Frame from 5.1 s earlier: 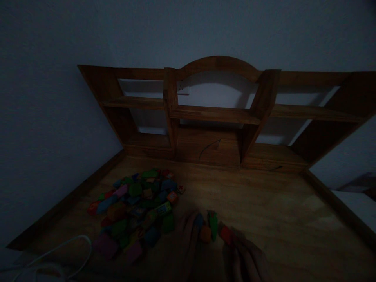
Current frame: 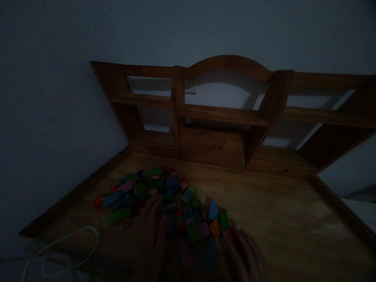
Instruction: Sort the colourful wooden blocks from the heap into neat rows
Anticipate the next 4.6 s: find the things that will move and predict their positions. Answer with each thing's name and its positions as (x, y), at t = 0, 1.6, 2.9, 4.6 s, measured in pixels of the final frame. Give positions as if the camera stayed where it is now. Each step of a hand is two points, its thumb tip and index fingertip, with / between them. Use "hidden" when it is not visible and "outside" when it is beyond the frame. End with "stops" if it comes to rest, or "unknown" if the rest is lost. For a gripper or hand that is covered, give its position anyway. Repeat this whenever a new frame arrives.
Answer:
small red-orange patterned block: hidden (180, 160) (180, 160) (178, 180)
left hand: (164, 217)/(164, 199) (142, 208)/(151, 197) (170, 216)/(172, 201) (164, 221)/(159, 202)

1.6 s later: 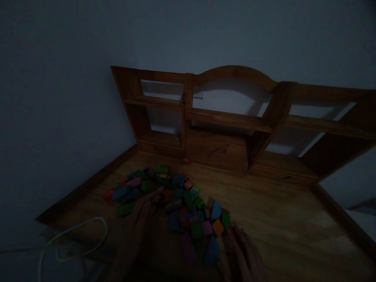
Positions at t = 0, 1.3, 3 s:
small red-orange patterned block: (186, 161) (186, 161) (183, 179)
left hand: (149, 203)/(157, 194) (175, 214)/(176, 199) (169, 218)/(164, 199)

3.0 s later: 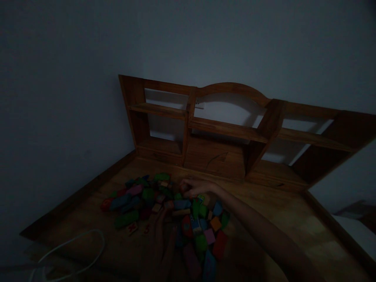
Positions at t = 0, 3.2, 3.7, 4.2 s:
small red-orange patterned block: (184, 186) (205, 188) stops
left hand: (170, 228)/(166, 208) (176, 244)/(173, 216) unknown
right hand: (186, 182)/(187, 185) (230, 239)/(234, 220) (232, 240)/(233, 224) (231, 242)/(232, 224)

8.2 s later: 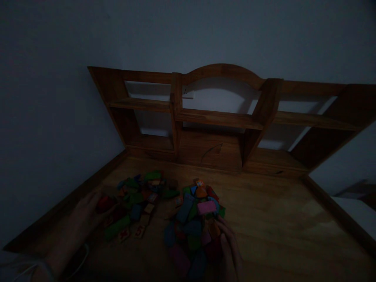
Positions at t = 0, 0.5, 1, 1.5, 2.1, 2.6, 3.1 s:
bunch of red blocks: hidden hidden (195, 198) (203, 206) (196, 206) stops
right hand: (224, 234)/(216, 223) (222, 234)/(214, 226) (222, 234)/(216, 225) (224, 235)/(222, 222) (222, 224)/(223, 209) (221, 230)/(223, 213) (219, 232)/(226, 212)

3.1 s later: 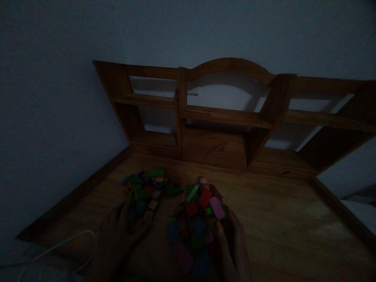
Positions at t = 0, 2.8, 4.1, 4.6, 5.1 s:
handful of green blocks and number tiles: hidden hidden (137, 217) (132, 215) (127, 214)

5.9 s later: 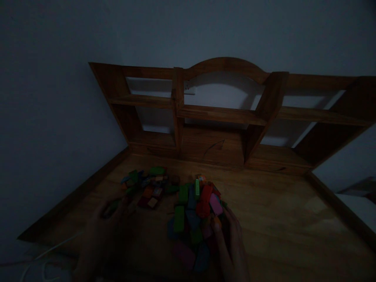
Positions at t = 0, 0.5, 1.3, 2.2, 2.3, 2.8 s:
handful of green blocks and number tiles: (112, 208) (193, 189) (191, 195) (187, 198) stops
left hand: (127, 200)/(124, 199) (198, 186)/(197, 184) (190, 197)/(194, 188) (165, 184)/(165, 164) (167, 184)/(168, 169) (169, 174)/(170, 164)

